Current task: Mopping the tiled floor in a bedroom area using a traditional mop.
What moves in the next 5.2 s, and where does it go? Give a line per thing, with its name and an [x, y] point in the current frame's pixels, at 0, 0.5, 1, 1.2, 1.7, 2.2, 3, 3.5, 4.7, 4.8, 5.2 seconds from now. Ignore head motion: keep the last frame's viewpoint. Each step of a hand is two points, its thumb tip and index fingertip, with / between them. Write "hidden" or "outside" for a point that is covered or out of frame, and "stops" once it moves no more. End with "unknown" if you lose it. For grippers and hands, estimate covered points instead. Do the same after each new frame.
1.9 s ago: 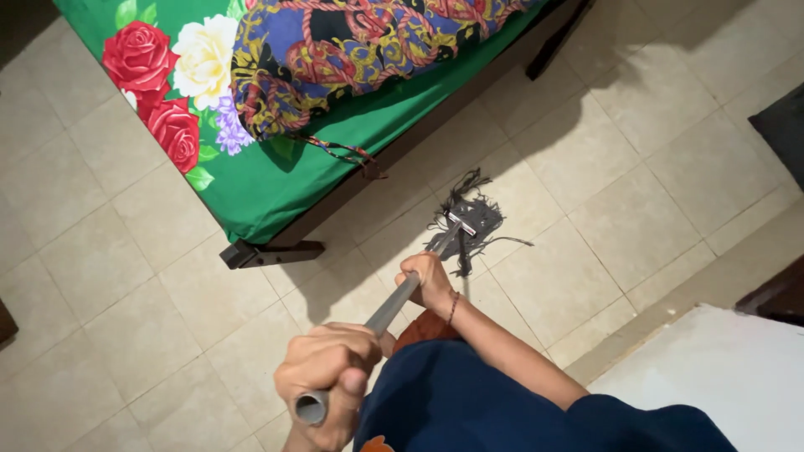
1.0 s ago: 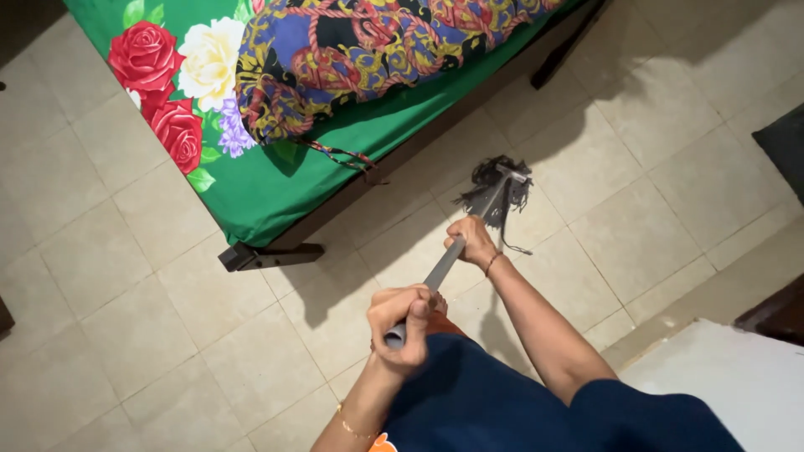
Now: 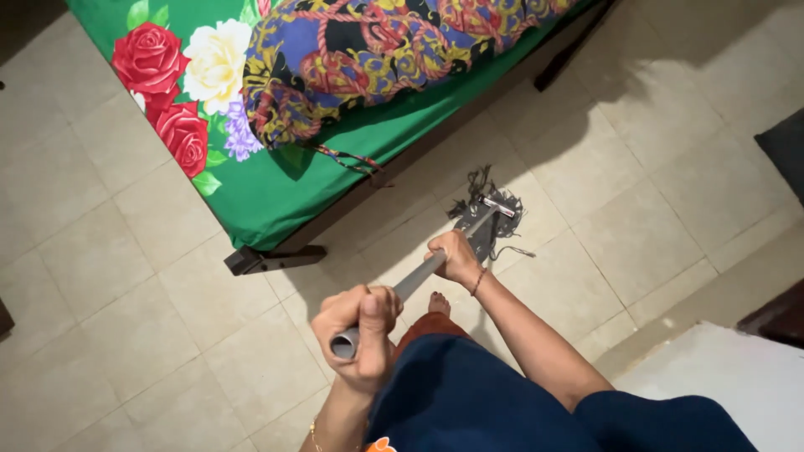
string mop with gray handle: [435, 261] [385, 327] [429, 286] [442, 268] [439, 268] [436, 257] [409, 295] [422, 281] [395, 229] [394, 230] [430, 201]
left hand: [373, 294]/[379, 330] outside [392, 370]/[384, 388] [409, 327]/[407, 345] [394, 300]/[402, 333] [379, 290]/[385, 328] [357, 389]/[356, 400] [370, 332]/[375, 355] [381, 311]/[374, 333] [380, 306]/[378, 328] [431, 262]/[427, 280]
right hand: [425, 254]/[441, 257] [382, 307]/[401, 313] [424, 266]/[439, 269] [435, 256]/[450, 260] [433, 257]/[448, 260] [431, 248]/[444, 252] [403, 278]/[420, 285] [420, 265]/[437, 271] [397, 226]/[408, 222] [399, 230]/[409, 225] [423, 205]/[434, 200]

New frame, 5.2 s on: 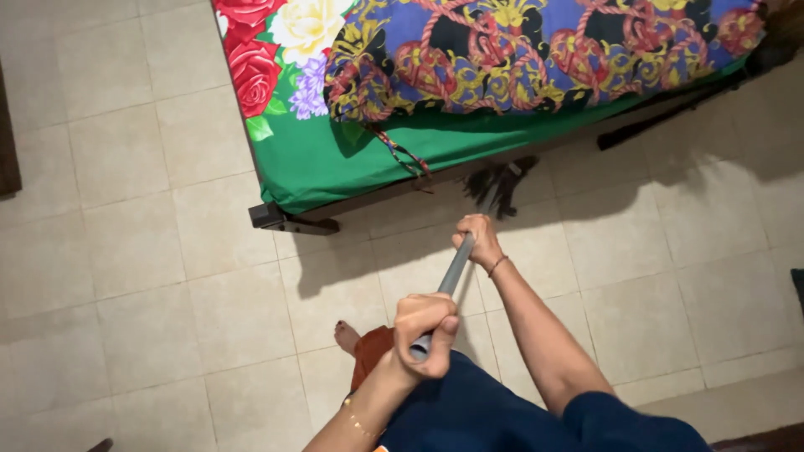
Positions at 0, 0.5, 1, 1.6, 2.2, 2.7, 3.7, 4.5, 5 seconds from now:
string mop with gray handle: [466, 246] [455, 251] [432, 269] [335, 346] [251, 355] [220, 347] [221, 346] [191, 357] [195, 368]
left hand: [453, 320]/[441, 335] [451, 339]/[429, 353] [418, 364]/[402, 382] outside outside outside outside outside outside
right hand: [453, 240]/[466, 239] [441, 243]/[454, 245] [425, 257]/[438, 258] [334, 345]/[348, 338] [283, 319]/[294, 331] [271, 312]/[281, 320] [269, 320]/[276, 324] [245, 327]/[254, 331] [246, 340]/[257, 346]

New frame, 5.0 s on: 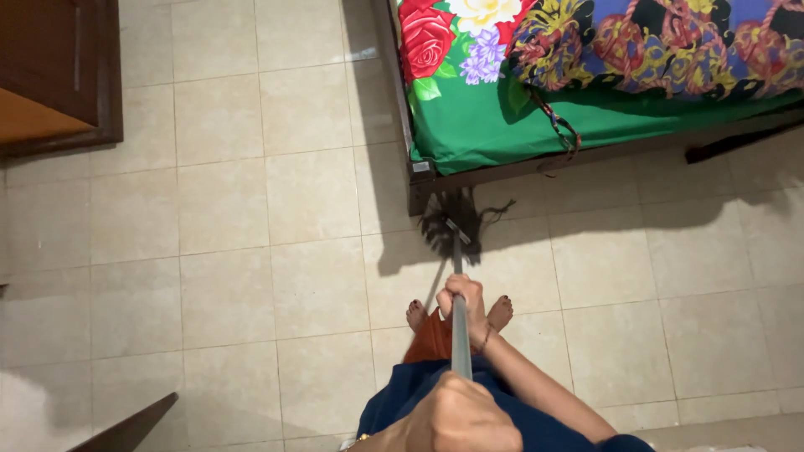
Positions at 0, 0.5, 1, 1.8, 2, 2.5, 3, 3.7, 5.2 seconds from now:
string mop with gray handle: [459, 304] [467, 272] [476, 287] [459, 264] [463, 248] [450, 257] [450, 252] [518, 264] [423, 229]
left hand: [516, 445]/[473, 440] [514, 395]/[473, 401] [521, 446]/[495, 440] [492, 360]/[453, 370] [483, 330]/[456, 350] [489, 357]/[456, 368] [484, 361]/[447, 371] [540, 348]/[497, 351] [420, 350]/[389, 337]
right hand: [443, 294]/[457, 300] [453, 261]/[462, 266] [460, 277]/[471, 286] [449, 261]/[457, 265] [452, 248]/[460, 250] [442, 251]/[449, 256] [441, 255]/[450, 259] [488, 264]/[501, 273] [420, 238]/[430, 244]

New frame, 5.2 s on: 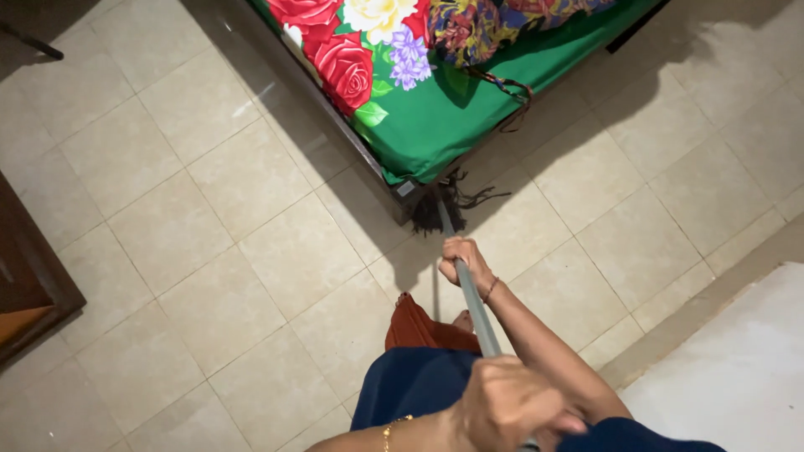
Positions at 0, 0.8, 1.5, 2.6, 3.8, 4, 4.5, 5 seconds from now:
string mop with gray handle: [462, 269] [491, 281] [525, 274] [500, 277] [532, 364] [514, 344] [489, 351] [520, 339]
left hand: [576, 424]/[531, 423] [605, 451]/[573, 437] [625, 363]/[636, 337] [527, 322]/[518, 302] [534, 421]/[545, 416] [520, 402]/[535, 398] [482, 405]/[507, 390] outside
right hand: [447, 265]/[459, 266] [465, 279]/[476, 276] [557, 300]/[549, 291] [505, 290]/[497, 291] [536, 417]/[524, 397] [518, 393]/[508, 378] [481, 397]/[479, 386] [512, 297]/[510, 299]

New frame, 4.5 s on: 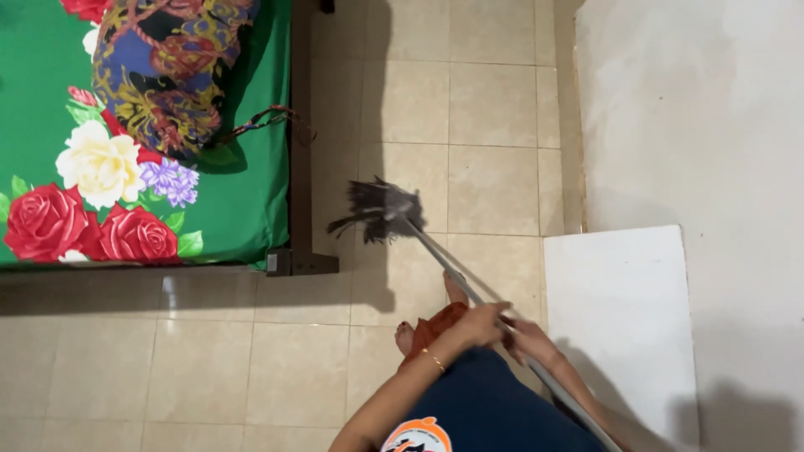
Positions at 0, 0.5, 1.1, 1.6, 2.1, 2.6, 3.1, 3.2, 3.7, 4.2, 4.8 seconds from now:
string mop with gray handle: [472, 295] [466, 273] [395, 288] [428, 263] [468, 240] [518, 219] [503, 264] [497, 280] [379, 417] [465, 418] [569, 403]
left hand: [503, 338]/[509, 307] [532, 447]/[556, 383] [408, 424]/[375, 410] [452, 358]/[415, 354] [515, 304]/[481, 306] [584, 292]/[544, 286] [571, 368]/[529, 361] [568, 402]/[526, 397] outside outside outside
right hand: [503, 329]/[497, 322] [447, 243]/[447, 246] [392, 258]/[396, 247] [417, 246]/[421, 236] [450, 230]/[456, 215] [494, 213]/[500, 207] [490, 253]/[485, 234] [480, 262]/[470, 243] [369, 366]/[367, 383] [438, 379]/[448, 376] [516, 355]/[516, 364]

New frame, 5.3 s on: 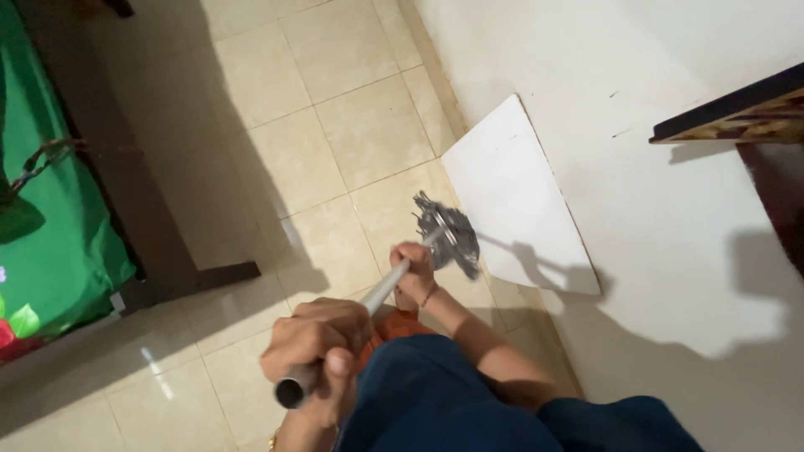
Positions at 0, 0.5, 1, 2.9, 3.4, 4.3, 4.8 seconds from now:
string mop with gray handle: [401, 270] [368, 236] [382, 272] [289, 307] [245, 344] [359, 286] [367, 256]
left hand: [340, 339]/[337, 355] [255, 351]/[215, 370] [290, 307]/[286, 328] unknown
right hand: [391, 247]/[401, 260] [364, 218]/[373, 232] [386, 254]/[389, 265] [286, 285]/[295, 299] [239, 320]/[251, 332] [363, 257]/[366, 266] [367, 236]/[373, 247]

